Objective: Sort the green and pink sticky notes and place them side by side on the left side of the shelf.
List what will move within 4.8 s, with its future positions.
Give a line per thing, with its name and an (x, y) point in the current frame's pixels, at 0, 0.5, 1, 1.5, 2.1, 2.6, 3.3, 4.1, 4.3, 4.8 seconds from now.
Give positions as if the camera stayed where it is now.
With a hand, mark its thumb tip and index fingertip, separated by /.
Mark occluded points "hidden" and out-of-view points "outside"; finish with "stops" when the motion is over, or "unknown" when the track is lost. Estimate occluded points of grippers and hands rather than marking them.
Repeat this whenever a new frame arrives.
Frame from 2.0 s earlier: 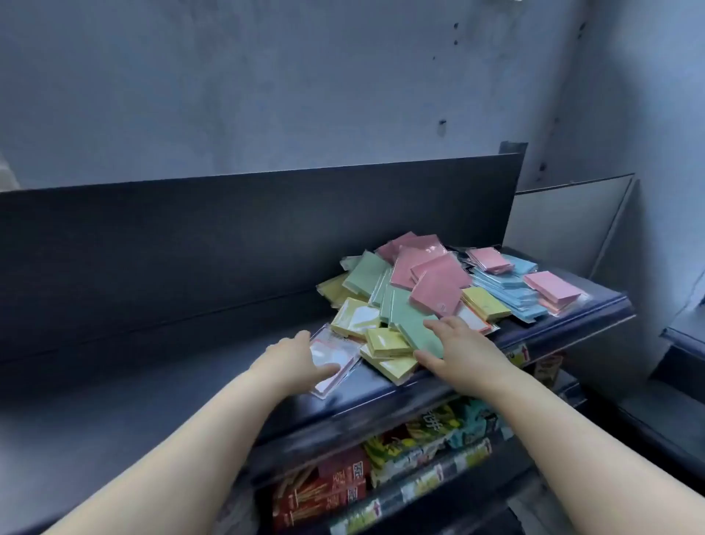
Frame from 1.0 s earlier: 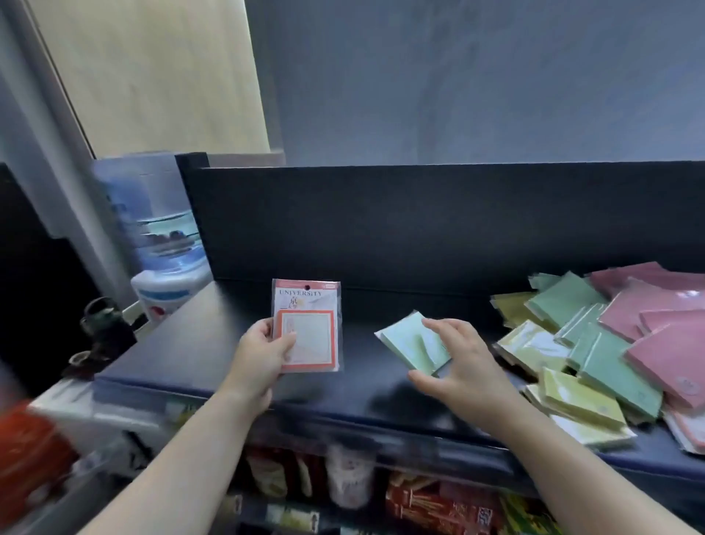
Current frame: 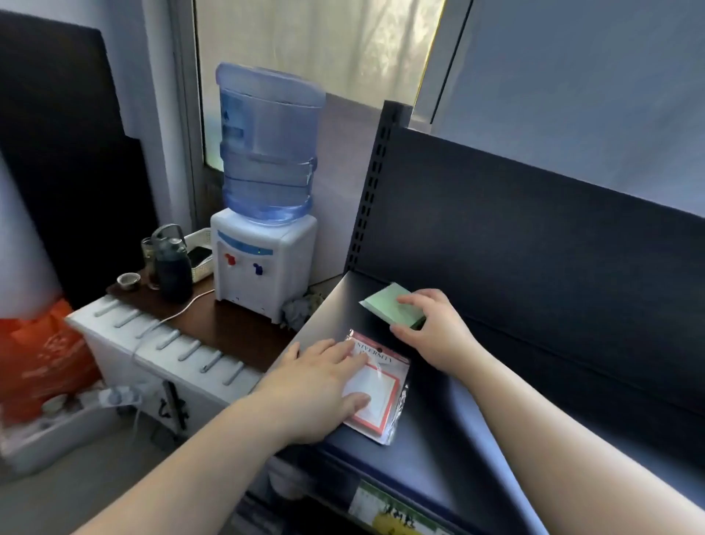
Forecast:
square green sticky note pad: outside outside outside outside outside (642, 441) (398, 291) (401, 308) (375, 297) (375, 297)
square pink sticky note pad: outside outside outside outside outside outside (477, 340) (454, 333) stops
left hand: (366, 389)/(369, 344) (438, 376)/(441, 332) outside outside outside (645, 424)/(648, 425) (384, 275)/(391, 265) (410, 301)/(409, 279) (478, 330)/(466, 301) outside
right hand: (393, 327)/(397, 296) (443, 334)/(439, 314) outside outside outside outside (481, 369)/(492, 321) (473, 357)/(469, 332) (541, 394)/(535, 362) outside

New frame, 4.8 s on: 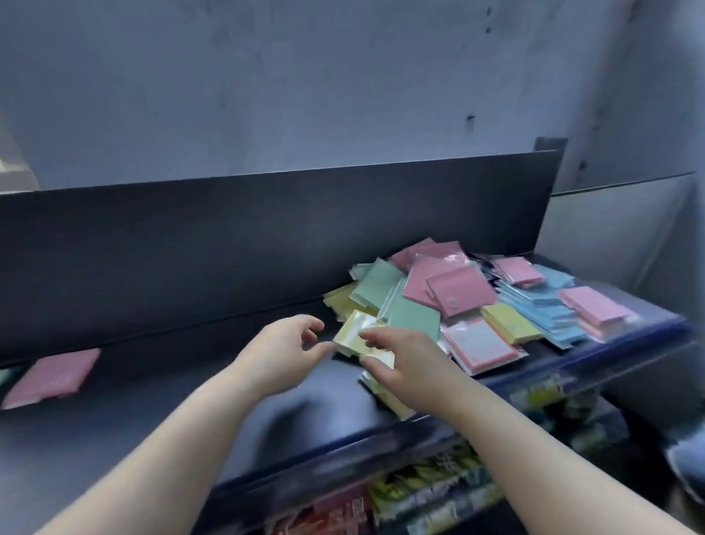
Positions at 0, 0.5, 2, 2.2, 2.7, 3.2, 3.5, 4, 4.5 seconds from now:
rectangular pink sticky note pad: (462, 290) (462, 290) (452, 295) (442, 307) (362, 325) (140, 378) (69, 368) (86, 375) (45, 373)
square blue sticky note pad: (553, 277) (553, 277) (559, 258) (554, 245) (431, 281) (238, 325) (177, 340) (156, 359) (155, 356)
left hand: (331, 340)/(323, 322) (473, 311)/(454, 276) (438, 274)/(447, 276) (429, 285)/(434, 286) (336, 311)/(350, 309) (87, 384)/(113, 370) (8, 366)/(30, 356) (77, 385)/(79, 368) (80, 364)/(88, 348)
right hand: (360, 355)/(355, 329) (524, 328)/(514, 303) (558, 274)/(564, 254) (558, 265)/(567, 235) (446, 304)/(438, 258) (243, 350)/(235, 302) (176, 362)/(168, 313) (155, 372)/(148, 346) (169, 364)/(160, 335)

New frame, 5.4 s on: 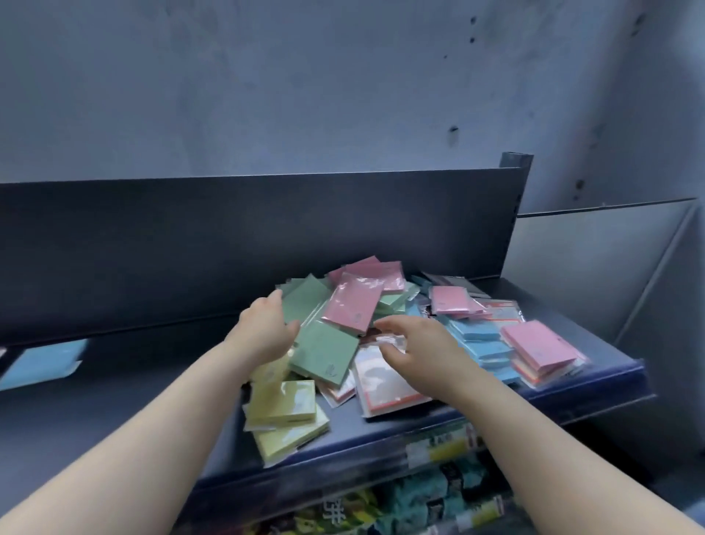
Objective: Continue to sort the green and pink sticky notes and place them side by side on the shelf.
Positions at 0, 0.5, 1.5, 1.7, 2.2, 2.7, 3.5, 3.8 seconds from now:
rectangular green sticky note pad: (305, 300) (279, 285) (123, 364) (24, 378) outside outside outside outside
rectangular pink sticky note pad: (354, 302) (349, 311) (229, 326) (145, 334) outside outside outside outside
left hand: (294, 319)/(275, 289) (264, 293)/(265, 290) (67, 366)/(73, 367) outside outside outside (110, 349)/(123, 330) (262, 368)/(266, 349)
right hand: (382, 340)/(370, 318) (376, 323)/(374, 301) (253, 318)/(242, 311) (170, 330)/(148, 322) outside outside (151, 365)/(171, 315) (303, 389)/(316, 336)

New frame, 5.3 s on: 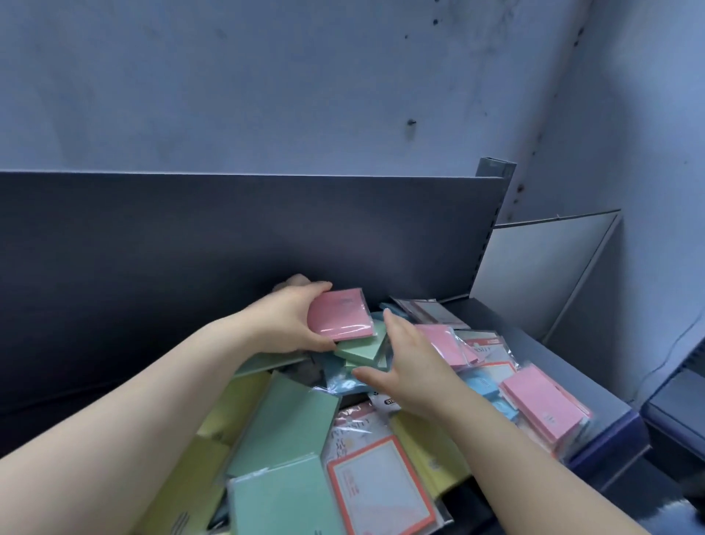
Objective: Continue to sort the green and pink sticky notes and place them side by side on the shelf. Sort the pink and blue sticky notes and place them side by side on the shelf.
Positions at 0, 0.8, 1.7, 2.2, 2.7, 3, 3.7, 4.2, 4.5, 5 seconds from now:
rectangular pink sticky note pad: (340, 314) (168, 506) hidden hidden hidden hidden outside outside stops
small green sticky note pad: (362, 344) (309, 457) outside outside outside outside outside stops
left hand: (335, 344)/(333, 278) outside/(99, 417) unknown
right hand: (350, 366)/(384, 300) (293, 533)/(328, 390) outside outside unknown

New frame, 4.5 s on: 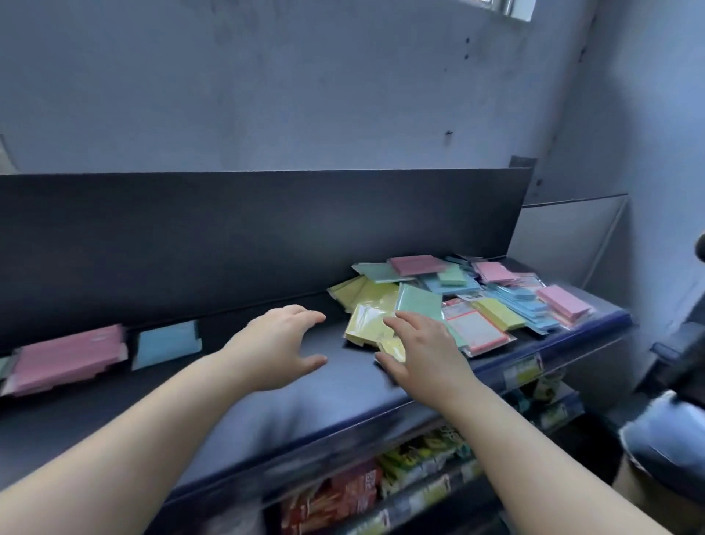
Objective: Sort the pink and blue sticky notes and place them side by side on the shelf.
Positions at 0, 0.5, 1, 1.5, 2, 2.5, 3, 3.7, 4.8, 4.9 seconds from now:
rectangular pink sticky note pad: (418, 265) (418, 265) (418, 265) (420, 266) (429, 255) (421, 282) (316, 345) (35, 353) (77, 348) (77, 348)
rectangular blue sticky note pad: (451, 283) (451, 283) (451, 283) (444, 279) (464, 275) (507, 289) (407, 339) (167, 339) (172, 331) (172, 331)
left hand: (332, 352)/(330, 305) (452, 337)/(435, 298) (437, 289)/(420, 257) (423, 289)/(405, 262) (424, 270)/(416, 241) (425, 304)/(398, 261) (322, 377)/(273, 318) (29, 390)/outside (213, 361)/(225, 318) (252, 361)/(260, 317)
right hand: (373, 349)/(382, 314) (488, 339)/(483, 305) (482, 298)/(478, 274) (453, 294)/(448, 254) (464, 290)/(464, 240) (502, 309)/(516, 251) (409, 368)/(408, 297) (168, 363)/(190, 302) (265, 338)/(261, 311) (299, 340)/(294, 313)

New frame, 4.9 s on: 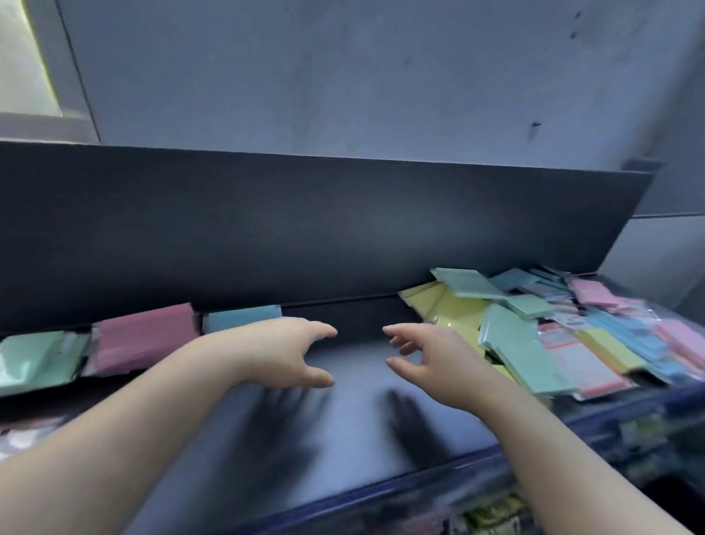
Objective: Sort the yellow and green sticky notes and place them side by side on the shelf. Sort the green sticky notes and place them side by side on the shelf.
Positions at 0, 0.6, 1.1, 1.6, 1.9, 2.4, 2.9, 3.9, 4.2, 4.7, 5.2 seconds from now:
square yellow sticky note pad: (474, 342) (474, 342) (453, 319) (417, 286) (380, 330) (287, 456) (74, 473) outside (63, 367) (338, 336) (353, 316)
square green sticky note pad: (534, 366) (534, 366) (531, 366) (489, 313) (450, 314) (413, 380) (247, 380) outside outside hidden hidden
left hand: (337, 377)/(341, 323) (462, 346)/(426, 314) (438, 308)/(441, 308) (395, 273)/(393, 272) (344, 319)/(341, 319) (223, 478)/(214, 463) outside/(21, 462) outside (33, 351)/(47, 343) (310, 320)/(319, 322) (337, 298)/(317, 291)
right hand: (387, 358)/(379, 324) (592, 385)/(573, 342) (550, 394)/(518, 322) (491, 341)/(476, 277) (452, 344)/(433, 275) (418, 422)/(382, 330) (245, 421)/(238, 332) outside/(33, 312) (158, 337)/(165, 294) (404, 344)/(397, 297) (474, 336)/(463, 295)

